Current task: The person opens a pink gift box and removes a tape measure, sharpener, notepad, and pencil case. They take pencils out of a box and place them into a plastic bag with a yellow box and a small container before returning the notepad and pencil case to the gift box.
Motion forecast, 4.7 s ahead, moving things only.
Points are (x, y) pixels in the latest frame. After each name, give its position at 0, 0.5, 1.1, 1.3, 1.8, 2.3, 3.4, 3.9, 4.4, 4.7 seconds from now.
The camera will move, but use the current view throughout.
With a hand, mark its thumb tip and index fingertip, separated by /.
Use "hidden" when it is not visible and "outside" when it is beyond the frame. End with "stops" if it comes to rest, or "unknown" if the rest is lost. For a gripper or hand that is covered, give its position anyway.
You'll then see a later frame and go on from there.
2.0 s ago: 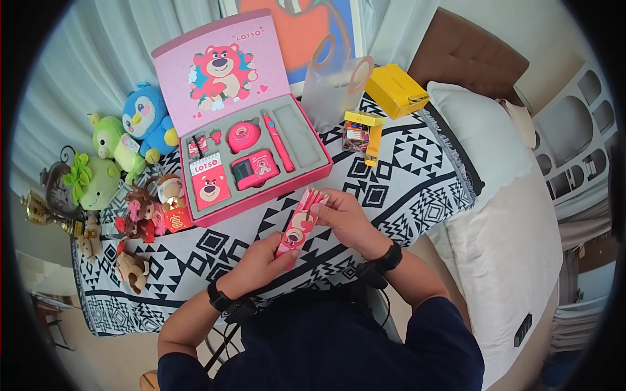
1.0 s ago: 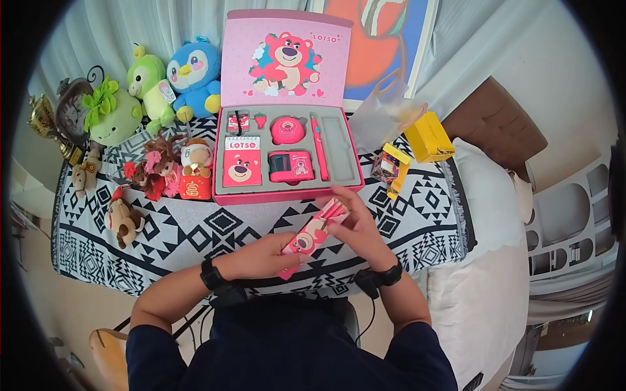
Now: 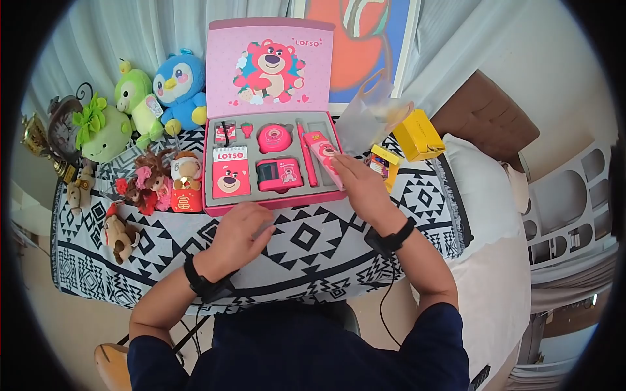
translucent plastic bag with ring handles: (370, 118) (370, 118) (370, 118) (370, 118) (369, 115) (393, 101) (341, 221) (339, 211) (340, 214) (342, 215)
left hand: (270, 231)/(271, 219) (262, 230)/(263, 211) (262, 234)/(261, 216) (263, 234)/(262, 216) (263, 237)/(262, 218) (263, 236)/(262, 218) (314, 222)/(316, 194) (312, 215)/(315, 183) (306, 220)/(317, 187) (313, 224)/(320, 187)
right hand: (347, 180)/(336, 159) (335, 174)/(324, 155) (339, 185)/(325, 158) (325, 186)/(322, 154) (366, 120)/(379, 96) (413, 114)/(413, 105) (403, 167)/(407, 151) (366, 172)/(362, 157) (388, 163)/(391, 153) (394, 163)/(392, 147)

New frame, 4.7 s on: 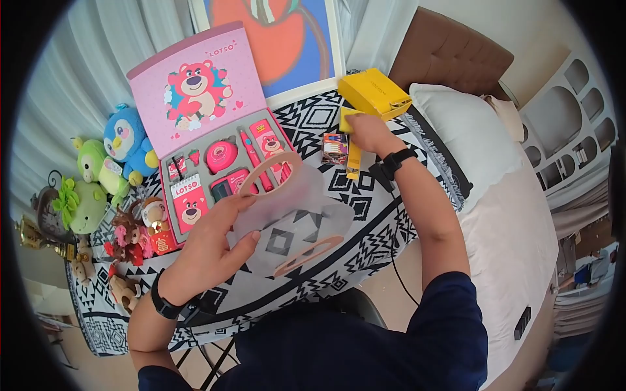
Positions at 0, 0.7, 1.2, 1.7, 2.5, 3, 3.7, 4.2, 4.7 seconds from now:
translucent plastic bag with ring handles: (291, 217) (286, 222) (290, 218) (289, 223) (288, 240) (284, 222) (293, 218) (279, 229) (295, 221)
flat yellow box: (349, 120) (392, 154) (374, 210) (370, 195) (282, 208) (292, 230) (288, 241) stops
small clear container of clips: (335, 149) (335, 149) (335, 149) (335, 149) (335, 149) (335, 149) (328, 149) (292, 231) (299, 242)
right hand: (355, 134)/(349, 118) (405, 159)/(398, 151) (383, 227)/(390, 193) (380, 222)/(364, 181) (307, 234)/(283, 224) (311, 238)/(307, 217) (330, 163)/(316, 137) (306, 242)/(273, 224) (334, 112)/(337, 107)

